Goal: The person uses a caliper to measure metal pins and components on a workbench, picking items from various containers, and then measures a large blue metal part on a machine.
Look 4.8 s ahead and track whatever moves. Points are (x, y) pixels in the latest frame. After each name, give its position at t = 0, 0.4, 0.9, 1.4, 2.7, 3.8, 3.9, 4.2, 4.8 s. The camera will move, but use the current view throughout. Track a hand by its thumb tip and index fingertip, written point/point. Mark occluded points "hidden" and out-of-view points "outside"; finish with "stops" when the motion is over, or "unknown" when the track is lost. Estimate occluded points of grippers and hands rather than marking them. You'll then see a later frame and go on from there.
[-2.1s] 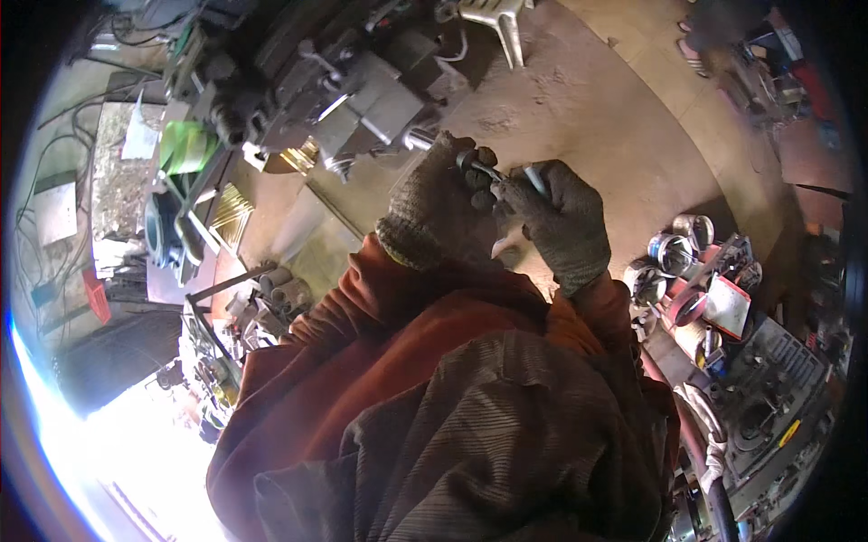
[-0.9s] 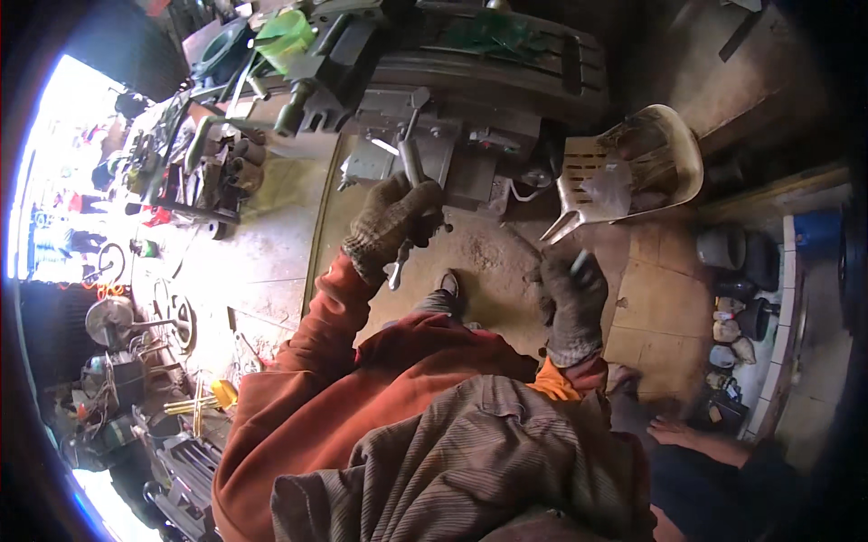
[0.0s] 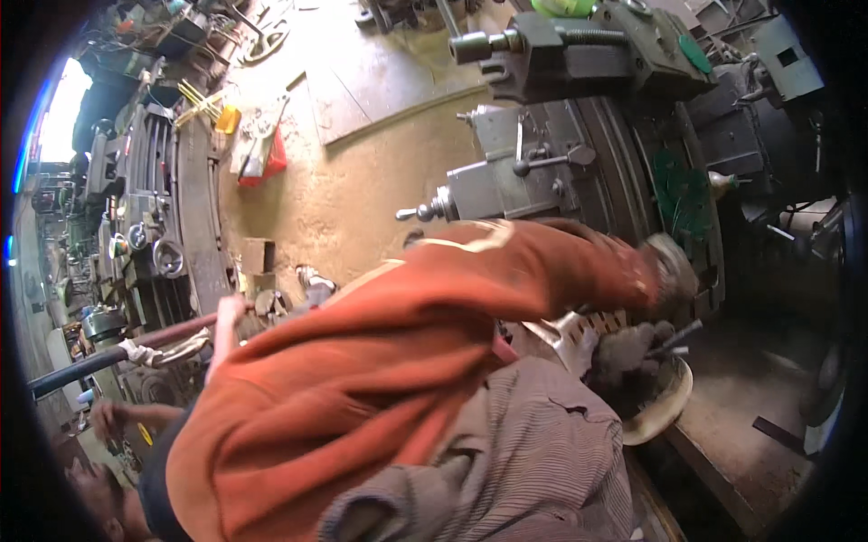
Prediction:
slim steel rod: (675, 337) (509, 216) (409, 172) (404, 113) outside outside stops
cylindrical steel tool holder: hidden hidden hidden (316, 83) (277, 3) hidden hidden hidden hidden
left hand: (655, 310)/(666, 285) (460, 212)/(475, 219) (317, 116)/(336, 123) (316, 83)/(325, 80) (270, 2)/(271, 6) outside outside outside outside
right hand: (626, 326)/(622, 293) (474, 227)/(477, 207) (394, 180)/(403, 169) (389, 128)/(400, 118) outside outside outside outside outside

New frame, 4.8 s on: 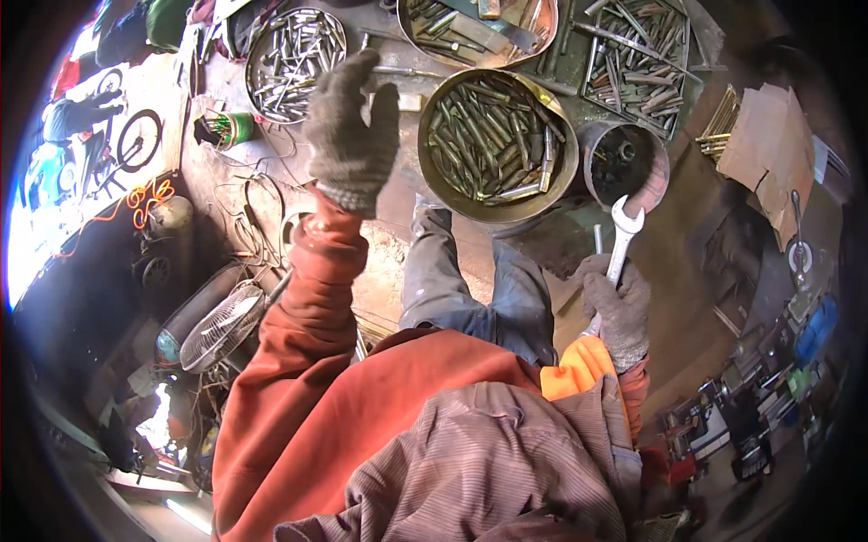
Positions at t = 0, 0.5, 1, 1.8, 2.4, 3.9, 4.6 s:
silver open-end wrench: (616, 260) (574, 256) (601, 263) (587, 260) (575, 244) (578, 241) (592, 255)
slim steel rod: (598, 241) (558, 239) (586, 245) (575, 244) (564, 228) hidden hidden
left hand: (385, 84)/(372, 57) (464, 153)/(477, 139) (464, 140)/(498, 111) (484, 122)/(513, 96) (490, 216)/(505, 197) (475, 105)/(455, 92) (501, 156)/(427, 71)
right hand: (588, 280)/(587, 270) (551, 276)/(551, 269) (576, 276)/(575, 269) (563, 270)/(563, 267) (555, 251)/(556, 260) (557, 246)/(553, 253) (570, 258)/(569, 261)

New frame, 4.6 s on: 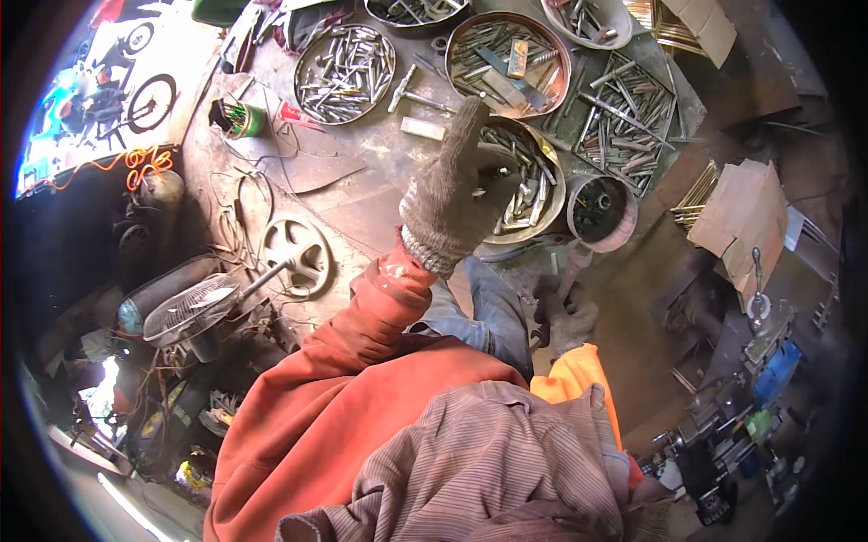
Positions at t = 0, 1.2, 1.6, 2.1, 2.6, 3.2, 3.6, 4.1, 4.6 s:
silver open-end wrench: (566, 283) (548, 256) (549, 248) (561, 261) (537, 280) (545, 276) (547, 276) (550, 279) (541, 306)
slim steel rod: hidden (539, 235) (546, 236) (555, 238) (545, 250) (536, 261) (537, 260) (537, 258) (526, 277)
small steel bit: (499, 172) (438, 190) (450, 191) hidden hidden hidden hidden hidden hidden
left hand: (508, 186)/(471, 107) (456, 192)/(459, 154) (467, 211)/(455, 136) (471, 184)/(482, 167) (478, 184)/(488, 164) (495, 202)/(489, 189) (483, 219)/(478, 204) (487, 226)/(486, 214) (516, 296)/(521, 282)
right hand: (545, 287)/(543, 291) (525, 266)/(528, 252) (525, 261)/(528, 250) (538, 267)/(541, 255) (528, 286)/(529, 285) (531, 283)/(529, 289) (530, 284)/(530, 290) (536, 285)/(536, 291) (523, 313)/(516, 307)

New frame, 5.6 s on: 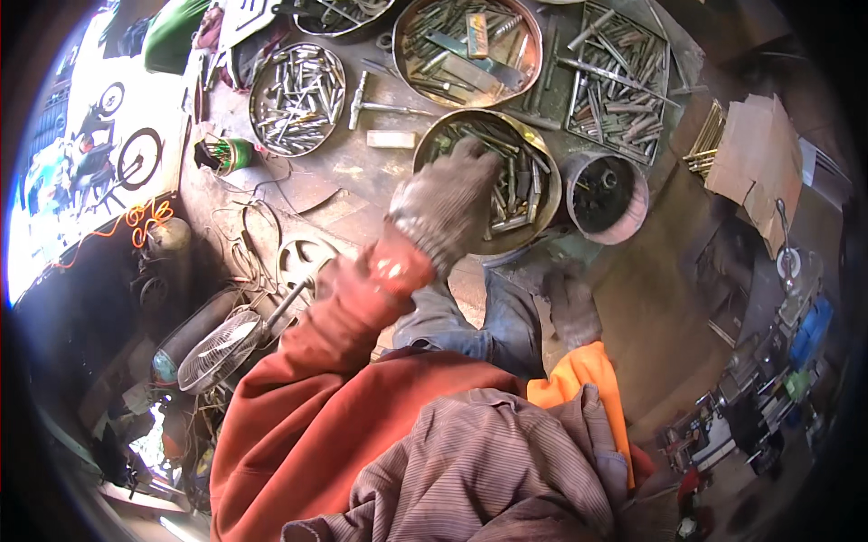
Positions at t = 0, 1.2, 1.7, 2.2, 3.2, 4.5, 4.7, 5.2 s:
silver open-end wrench: (570, 271) (570, 271) (570, 270) (566, 264) (538, 403) (546, 429) (541, 433) (530, 438)
slim steel rod: hidden hidden hidden hidden hidden (514, 397) (523, 400) (528, 418)
short steel bit: hidden hidden hidden hidden hidden (529, 389) (515, 381) (481, 363)
left hand: (484, 189)/(492, 164) (448, 236)/(449, 223) (471, 186)/(482, 168) (454, 164)/(459, 150) (466, 174)/(469, 171) (523, 423)/(531, 402) (551, 390)/(544, 391) (468, 388)/(487, 375)
right hand: (548, 274)/(550, 279) (548, 263)/(555, 267) (545, 265)/(555, 264) (544, 263)/(554, 262) (538, 393)/(524, 392) (519, 406)/(527, 394) (514, 417)/(522, 402) (520, 430)/(502, 425)

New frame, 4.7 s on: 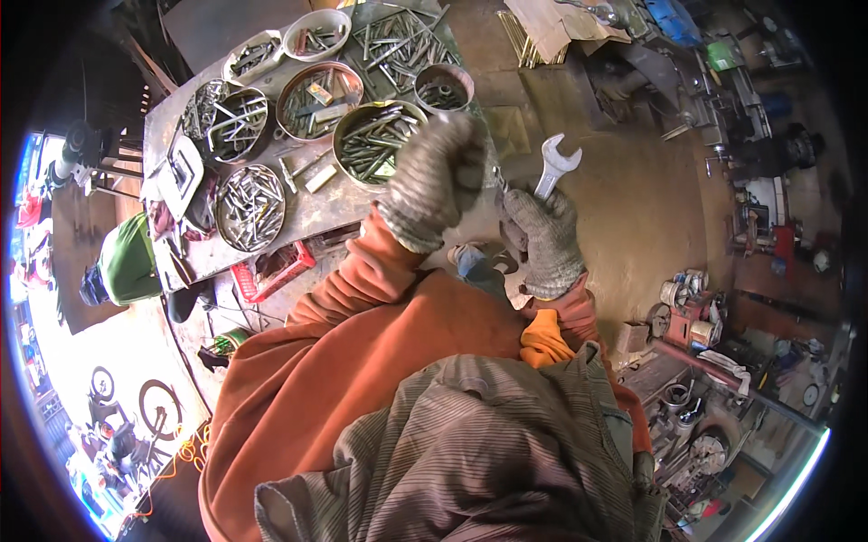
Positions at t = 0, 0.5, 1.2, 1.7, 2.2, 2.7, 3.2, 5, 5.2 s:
silver open-end wrench: (542, 191) (540, 199) (486, 169) (492, 170) (485, 164) (485, 162) (484, 164) (275, 203) (375, 191)
slim steel rod: (500, 183) (517, 187) (462, 174) hidden hidden hidden hidden hidden hidden
short steel bit: (471, 167) (460, 201) hidden hidden hidden hidden hidden hidden hidden
left hand: (469, 126)/(478, 141) (470, 221)/(478, 212) (380, 160)/(378, 146) (395, 201)/(391, 195) (388, 185)/(385, 182) (390, 185)/(389, 178) (388, 185)/(390, 184) (235, 214)/(228, 219) (317, 172)/(314, 168)
right hand: (510, 198)/(507, 190) (524, 199)/(517, 218) (473, 174)/(469, 176) (478, 178)/(474, 171) (474, 172)/(472, 173) (469, 169)/(468, 171) (472, 171)/(468, 174) (275, 211)/(284, 230) (354, 194)/(358, 208)

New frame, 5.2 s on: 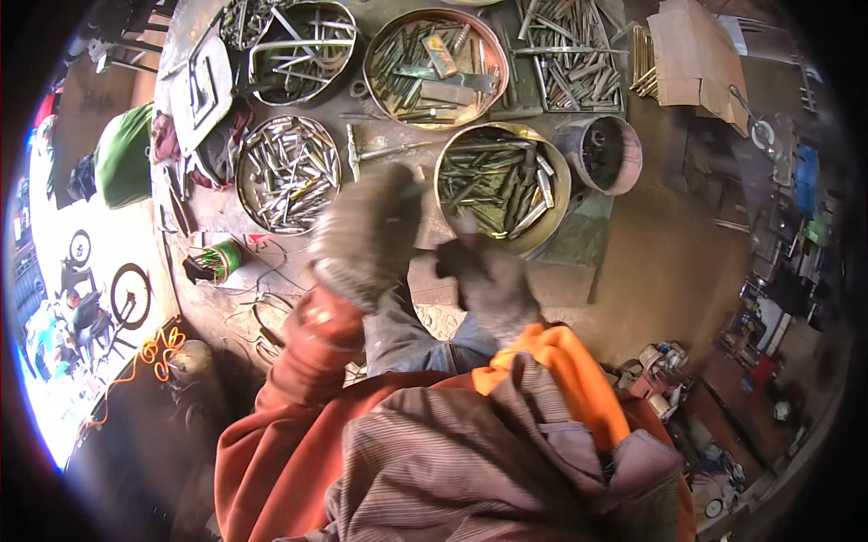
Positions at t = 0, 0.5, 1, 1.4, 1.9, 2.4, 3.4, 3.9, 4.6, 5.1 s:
silver open-end wrench: (475, 251) (581, 231) (578, 229) (580, 229) (575, 229) (576, 226) (596, 260) (617, 260) (629, 303) (537, 186)
slim steel rod: hidden hidden hidden hidden hidden hidden (562, 245) (575, 251) (591, 303) hidden
left hand: (407, 189)/(403, 178) (499, 188)/(490, 171) (518, 186)/(515, 173) (489, 177)/(480, 171) (477, 141)/(468, 146) (473, 148)/(470, 138) (553, 261)/(553, 230) (555, 275)/(563, 251) (579, 234)/(577, 235) (513, 333)/(516, 310)
right hand: (450, 246)/(443, 256) (567, 231)/(563, 240) (565, 224)/(564, 222) (563, 223)/(562, 226) (560, 224)/(558, 230) (564, 223)/(558, 232) (550, 259)/(562, 226) (586, 254)/(590, 231) (632, 293)/(631, 273) (540, 206)/(533, 192)

